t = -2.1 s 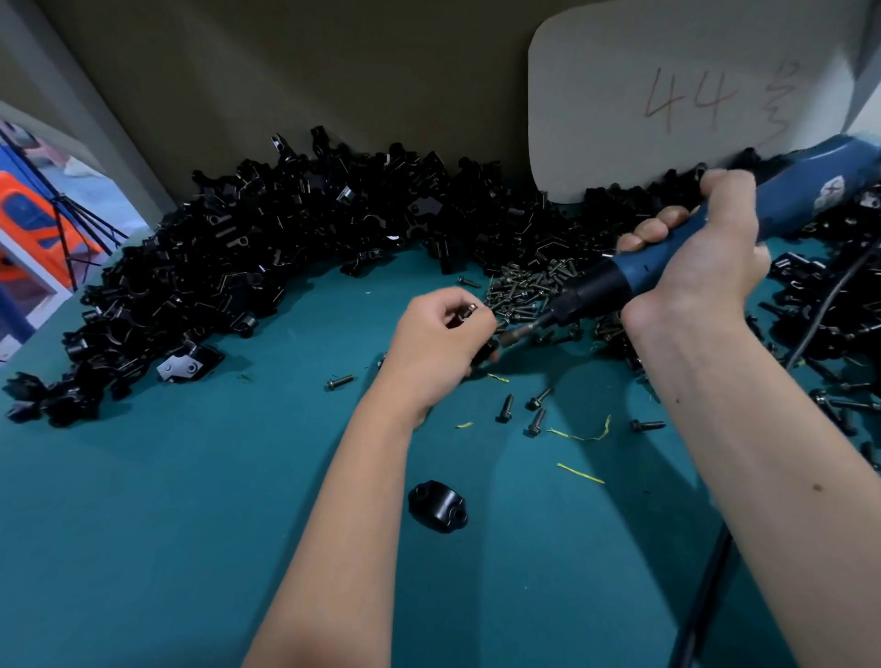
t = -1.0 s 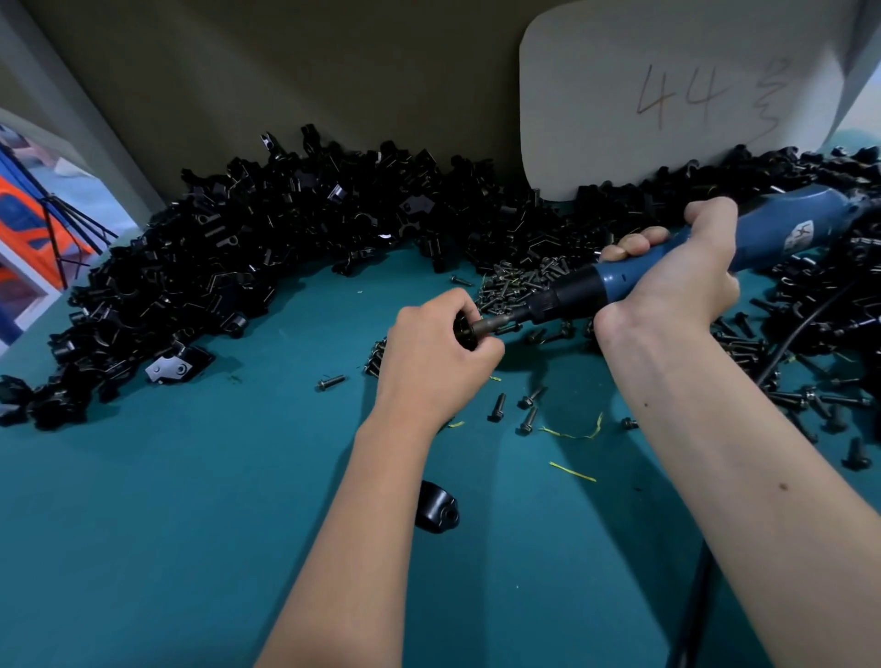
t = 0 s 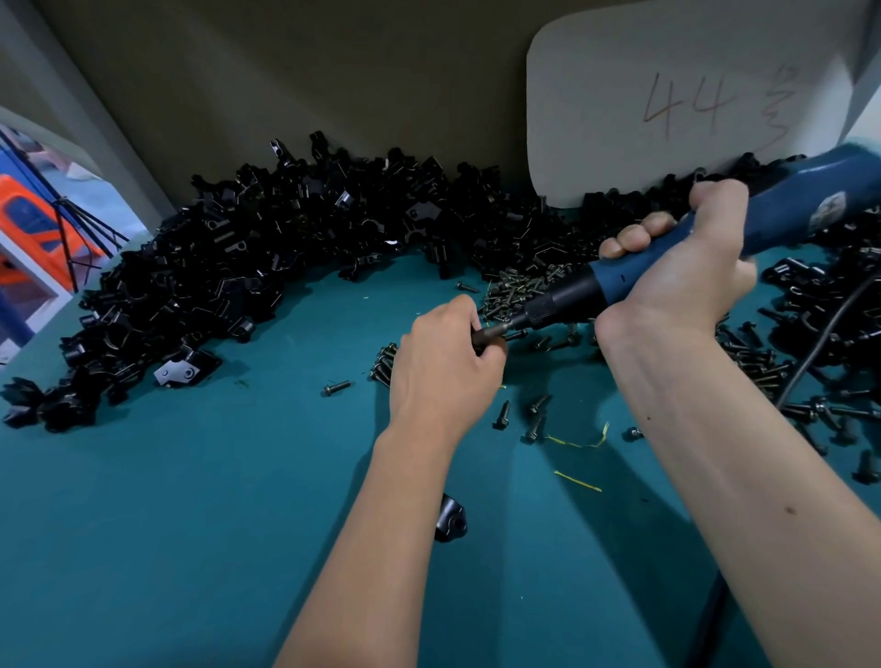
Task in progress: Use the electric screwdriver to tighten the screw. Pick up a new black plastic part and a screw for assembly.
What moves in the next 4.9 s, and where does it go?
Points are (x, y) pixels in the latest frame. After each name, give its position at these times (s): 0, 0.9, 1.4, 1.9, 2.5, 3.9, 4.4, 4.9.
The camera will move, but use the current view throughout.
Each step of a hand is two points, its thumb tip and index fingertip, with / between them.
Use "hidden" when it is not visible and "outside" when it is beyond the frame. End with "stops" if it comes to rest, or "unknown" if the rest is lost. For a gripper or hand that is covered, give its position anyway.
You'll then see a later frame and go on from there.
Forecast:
blue electric screwdriver: (681, 253) (682, 242) (686, 255) (691, 240) (552, 340) (570, 359) stops
black clamp assembly: (478, 337) (476, 336) (481, 330) (399, 312) (446, 326) hidden hidden hidden
black curved clamp cap: hidden hidden hidden hidden hidden hidden (724, 273) (532, 260)
left hand: (481, 340)/(470, 347) (503, 338)/(471, 343) (490, 337)/(470, 331) (391, 277)/(382, 308) (441, 274)/(446, 298) (794, 342)/(819, 329) (632, 272)/(672, 258) (428, 298)/(430, 268)
right hand: (666, 197)/(686, 214) (671, 186)/(691, 203) (690, 209)/(705, 225) (722, 149)/(713, 186) (513, 297)/(559, 304) outside/(857, 223) (723, 292)/(696, 264) (523, 276)/(510, 254)

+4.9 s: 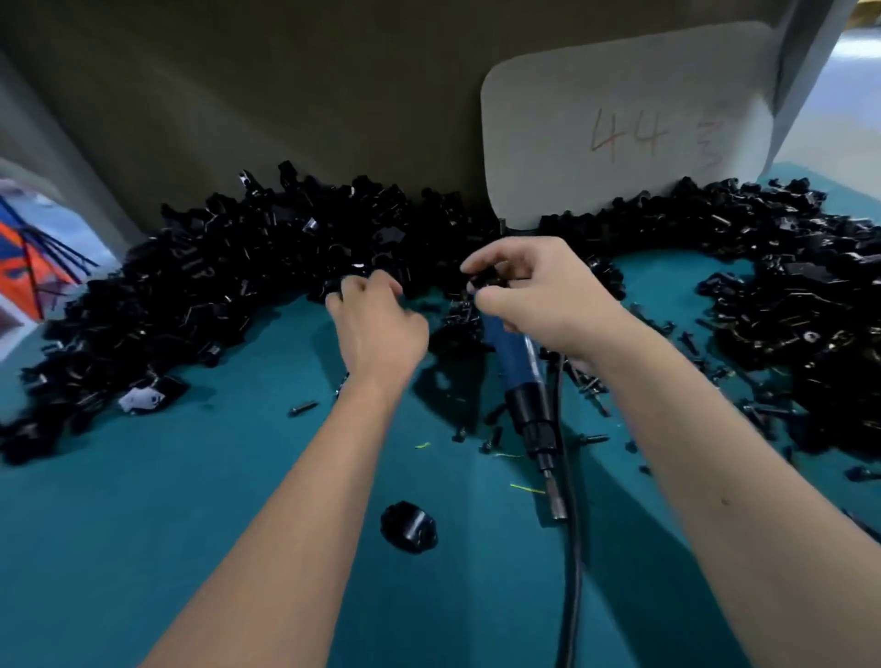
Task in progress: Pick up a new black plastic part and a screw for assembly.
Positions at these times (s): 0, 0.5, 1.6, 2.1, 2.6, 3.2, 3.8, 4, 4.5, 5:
black curved clamp cap: (483, 281) (470, 280) (517, 254) (493, 278) (475, 282) (483, 265) (447, 303) (448, 298) (435, 302) (437, 306)
black clamp bracket: hidden (402, 280) (433, 318) (440, 319) (417, 325) (416, 315) (434, 319) (433, 316) (420, 330) (417, 338)
left hand: (391, 318)/(394, 289) (405, 277)/(401, 274) (436, 323)/(434, 304) (452, 350)/(447, 305) (393, 292)/(428, 300) (386, 288)/(436, 305) (424, 299)/(443, 305) (433, 306)/(440, 303) (418, 304)/(438, 305) (423, 310)/(442, 310)
right hand: (475, 296)/(463, 276) (459, 235)/(461, 281) (524, 230)/(494, 260) (495, 263)/(474, 244) (486, 280)/(463, 254) (479, 281)/(454, 259) (445, 316)/(446, 294) (442, 317)/(448, 291) (440, 307)/(435, 286) (439, 321)/(448, 301)

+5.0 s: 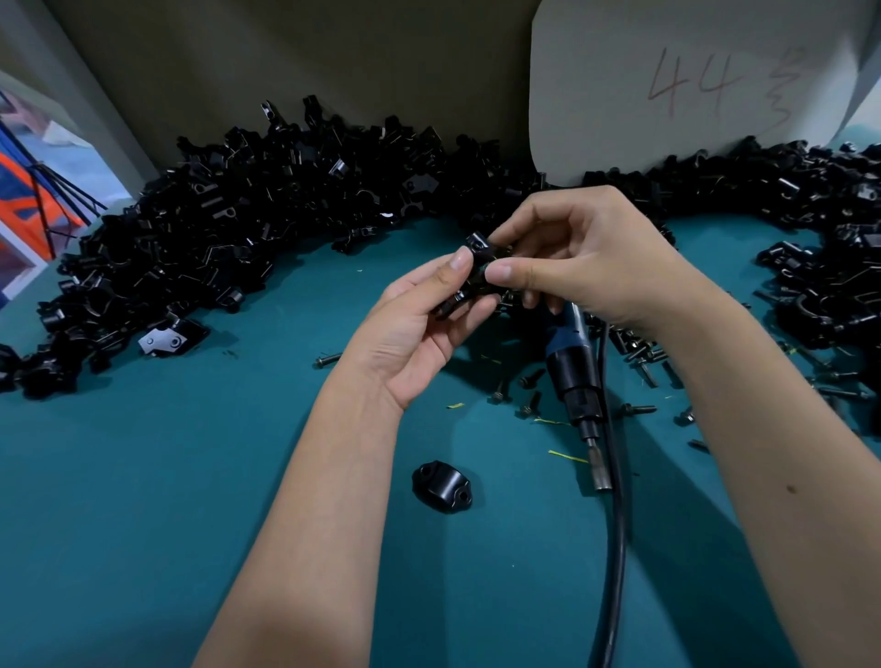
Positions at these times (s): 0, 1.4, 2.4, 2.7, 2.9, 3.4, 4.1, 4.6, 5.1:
black curved clamp cap: (485, 256) (425, 251) (468, 266) (486, 275) (489, 276) (422, 244) (429, 253) (435, 256) (440, 259)
black clamp bracket: (460, 291) (403, 275) (452, 286) (470, 294) (473, 297) (408, 272) (413, 280) (417, 283) (429, 288)
dark metal screw: (498, 393) hidden (501, 232) (490, 256) (486, 256) (407, 221) (405, 232) (411, 235) (423, 240)
left hand: (468, 260)/(490, 261) (410, 235)/(417, 252) (461, 264)/(466, 263) (478, 276)/(482, 271) (479, 277)/(485, 272) (407, 238)/(411, 243) (406, 244)/(415, 254) (414, 242)/(424, 254) (454, 267)/(444, 263)
right hand: (489, 271)/(496, 252) (468, 371)/(466, 369) (503, 234)/(503, 231) (491, 231)/(493, 257) (485, 240)/(500, 263) (519, 320)/(518, 306) (557, 338)/(547, 319) (536, 323)/(534, 319) (502, 296)/(485, 300)

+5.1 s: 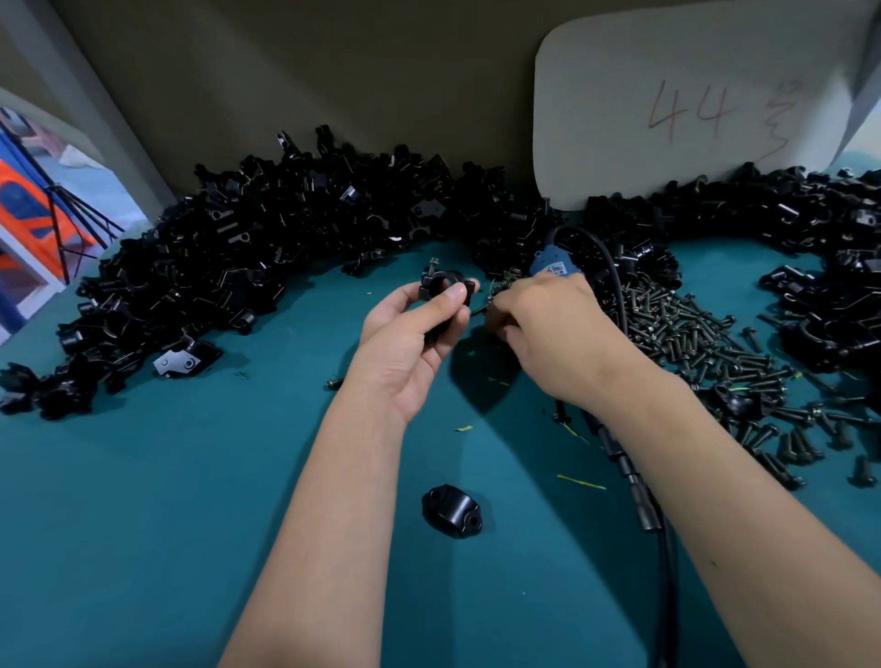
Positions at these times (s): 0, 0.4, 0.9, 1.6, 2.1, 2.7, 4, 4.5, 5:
black curved clamp cap: (449, 284) (457, 288) (468, 296) (485, 298) (483, 291) (475, 291) (491, 297) (502, 312) (500, 310)
black clamp bracket: (438, 311) (443, 315) (448, 327) (459, 327) (458, 322) (453, 321) (468, 324) (476, 338) (474, 337)
dark metal screw: (432, 266) (442, 270) (451, 276) (469, 275) (469, 268) (468, 269) (487, 274) hidden hidden
dark metal screw: hidden hidden (508, 270) (487, 278) (487, 273) (493, 271) (504, 271) (498, 291) (494, 288)
left hand: (463, 292)/(453, 288) (472, 300)/(459, 291) (474, 309)/(475, 279) (485, 306)/(490, 293) (459, 283)/(488, 289) (459, 279)/(483, 292) (473, 278)/(496, 293) (492, 302)/(506, 302) (493, 300)/(502, 300)
right hand: (509, 319)/(492, 323) (504, 328)/(504, 322) (514, 262)/(508, 253) (499, 271)/(486, 267) (495, 268)/(485, 261) (503, 265)/(495, 265) (501, 252)/(528, 291) (496, 270)/(528, 301) (495, 262)/(529, 311)

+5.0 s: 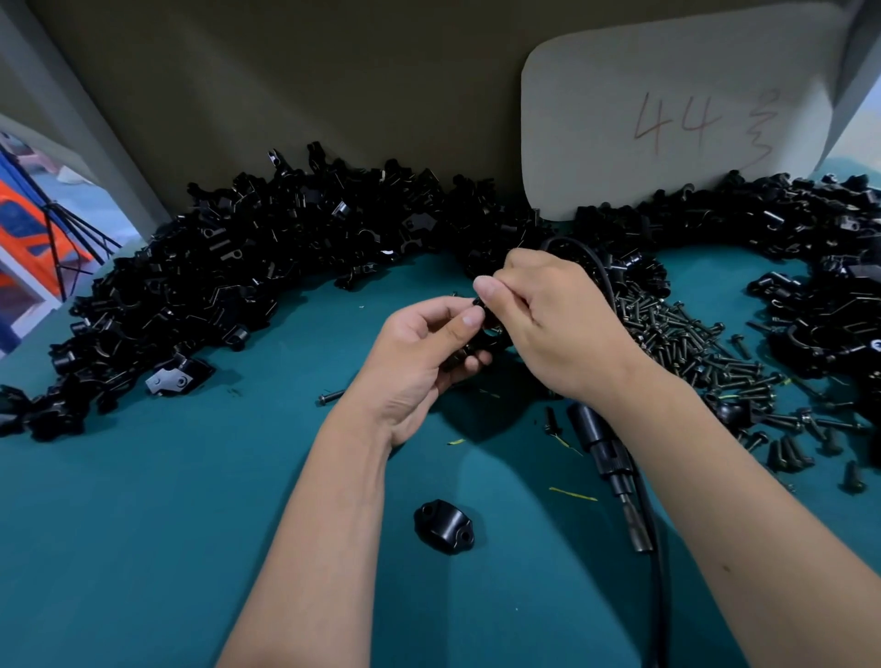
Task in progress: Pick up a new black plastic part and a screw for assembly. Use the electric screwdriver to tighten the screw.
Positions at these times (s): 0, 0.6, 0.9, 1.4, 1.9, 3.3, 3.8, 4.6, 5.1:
blue electric screwdriver: (584, 394) (584, 394) (584, 394) (584, 394) (584, 394) (584, 394) (584, 394) (581, 380) (609, 267)
black curved clamp cap: (489, 322) (485, 310) (481, 322) (477, 319) (466, 311) (465, 312) (460, 325) (453, 331) (450, 340)
black clamp bracket: (464, 350) (467, 350) (464, 354) (458, 357) (443, 339) (438, 345) (441, 348) (430, 352) (429, 360)
dark metal screw: hidden hidden hidden hidden (456, 289) (447, 296) (453, 301) (461, 310) (460, 323)
dark metal screw: (482, 302) (484, 299) (476, 313) (470, 313) (480, 303) (479, 297) (474, 312) (468, 335) (467, 350)
left hand: (481, 313)/(491, 312) (489, 322)/(486, 308) (493, 332)/(488, 308) (489, 336)/(483, 318) (464, 312)/(471, 304) (476, 326)/(482, 301) (457, 301)/(465, 305) (454, 304)/(454, 319) (450, 317)/(451, 344)
right hand: (483, 276)/(517, 324) (489, 276)/(512, 312) (479, 290)/(515, 326) (472, 285)/(508, 340) (483, 292)/(491, 309) (482, 279)/(512, 323) (463, 283)/(492, 323) (510, 336)/(590, 295) (638, 164)/(596, 230)

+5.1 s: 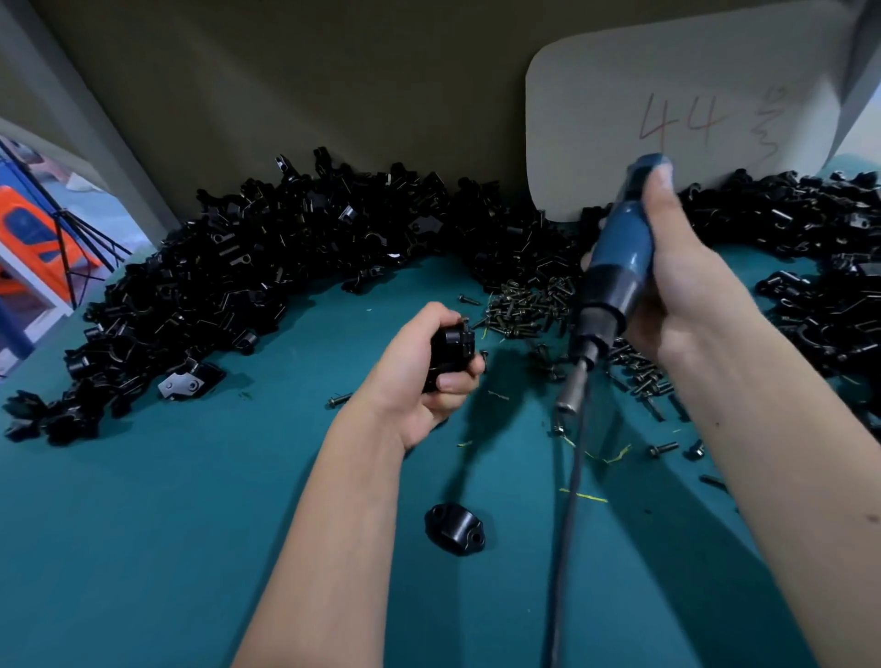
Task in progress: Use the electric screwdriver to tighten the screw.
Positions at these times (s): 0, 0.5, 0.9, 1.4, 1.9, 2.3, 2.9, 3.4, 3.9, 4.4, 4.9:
blue electric screwdriver: (617, 269) (671, 254) (667, 261) (668, 259) (666, 259) (662, 266) (660, 263) (660, 263) (664, 248) (676, 266) (699, 264)
black curved clamp cap: (458, 343) (476, 401) (474, 400) (476, 398) (477, 395) (478, 399) (477, 399) (479, 398) (483, 394) (491, 403) (487, 362)
black clamp bracket: (438, 362) (451, 404) (449, 403) (452, 400) (454, 397) (455, 402) (454, 402) (457, 399) (462, 397) (469, 404) (471, 367)
dark metal screw: (475, 353) (498, 397) (497, 395) (498, 394) (499, 394) hidden hidden hidden hidden hidden hidden
left hand: (458, 320)/(459, 347) (487, 382)/(465, 404) (487, 382)/(465, 406) (492, 377)/(467, 404) (489, 374)/(468, 394) (490, 381)/(474, 394) (490, 379)/(474, 396) (491, 379)/(475, 395) (491, 374)/(474, 393) (509, 377)/(490, 393) (546, 379)/(490, 380)
right hand: (645, 166)/(603, 231) (683, 162)/(687, 192) (663, 181)/(674, 202) (663, 194)/(680, 208) (665, 196)/(678, 211) (655, 201)/(672, 219) (655, 200)/(670, 218) (657, 201)/(674, 214) (664, 193)/(690, 201) (677, 196)/(691, 217) (732, 173)/(728, 207)

